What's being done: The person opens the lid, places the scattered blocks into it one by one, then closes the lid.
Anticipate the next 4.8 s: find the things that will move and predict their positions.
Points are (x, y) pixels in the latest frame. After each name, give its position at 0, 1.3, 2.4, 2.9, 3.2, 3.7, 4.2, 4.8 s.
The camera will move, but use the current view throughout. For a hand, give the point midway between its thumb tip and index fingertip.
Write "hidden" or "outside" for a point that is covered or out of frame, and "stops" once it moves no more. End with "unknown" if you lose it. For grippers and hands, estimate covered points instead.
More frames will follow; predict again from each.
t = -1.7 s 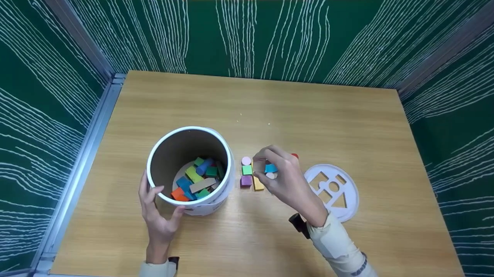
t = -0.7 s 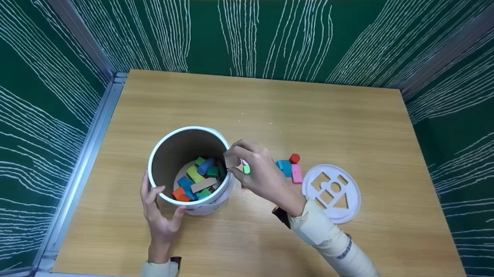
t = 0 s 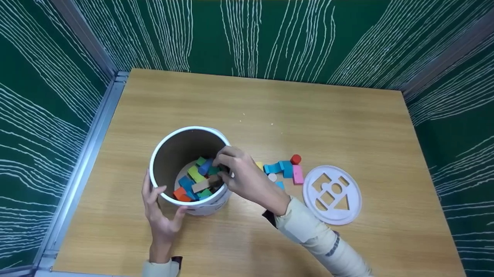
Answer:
natural wooden cube: (215, 180) (184, 175) stops
right hand: (225, 171) (228, 172) (250, 173) (251, 178) (250, 180) (253, 181) stops

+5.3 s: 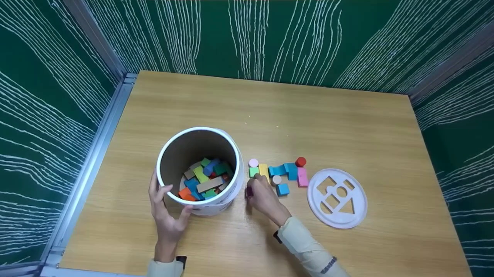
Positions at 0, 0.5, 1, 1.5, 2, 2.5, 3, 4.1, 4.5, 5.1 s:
purple cube: (248, 192) (247, 194) (244, 194) (244, 194) (243, 195) (246, 195) (249, 191) (256, 178) (256, 173) (254, 169)
right hand: (259, 192) (258, 193) (252, 193) (251, 192) (250, 195) (251, 194) (253, 190) (261, 176) (261, 172) (259, 168)

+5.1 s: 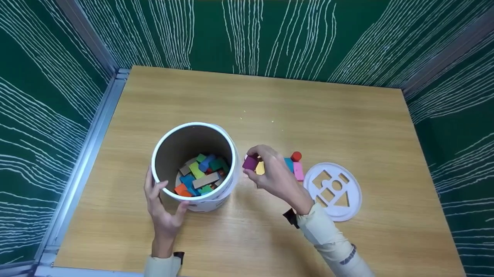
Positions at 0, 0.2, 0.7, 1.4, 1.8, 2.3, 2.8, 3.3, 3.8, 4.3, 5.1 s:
purple cube: (250, 163) (249, 161) (245, 158) (235, 158) (227, 162) (224, 163) (219, 165) (216, 166) (214, 166) (217, 170) (222, 177)
right hand: (255, 163) (254, 161) (249, 157) (239, 158) (231, 162) (227, 164) (223, 167) (220, 167) (218, 168) (218, 167) (222, 169)

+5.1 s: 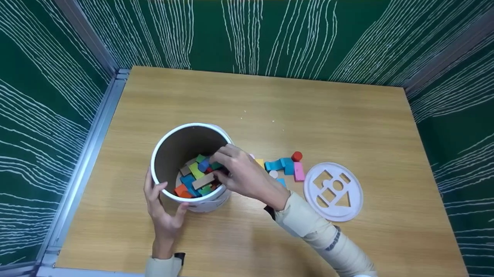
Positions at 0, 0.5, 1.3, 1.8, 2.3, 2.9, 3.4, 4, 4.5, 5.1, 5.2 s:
right hand: (221, 169) (233, 167) (247, 168) (253, 169) (258, 172) (265, 177) (273, 178) (281, 182) (283, 183) stops

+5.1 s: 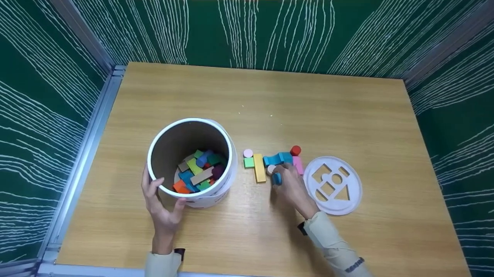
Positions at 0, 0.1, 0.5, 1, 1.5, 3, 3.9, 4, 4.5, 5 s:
blue cube: (277, 178) (277, 179) (277, 181) (277, 183) (278, 181) (279, 162) (268, 150) (267, 150) (256, 149) (244, 149)
right hand: (283, 177) (283, 178) (284, 180) (283, 181) (283, 181) (281, 160) (270, 149) (269, 149) (257, 148) (245, 148)

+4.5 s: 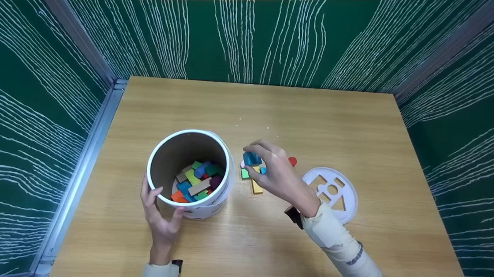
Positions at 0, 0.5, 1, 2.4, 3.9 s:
blue cube: (252, 158) (240, 159) (226, 161) (210, 168) (176, 186)
right hand: (253, 158) (241, 158) (228, 162) (214, 168) (232, 169)

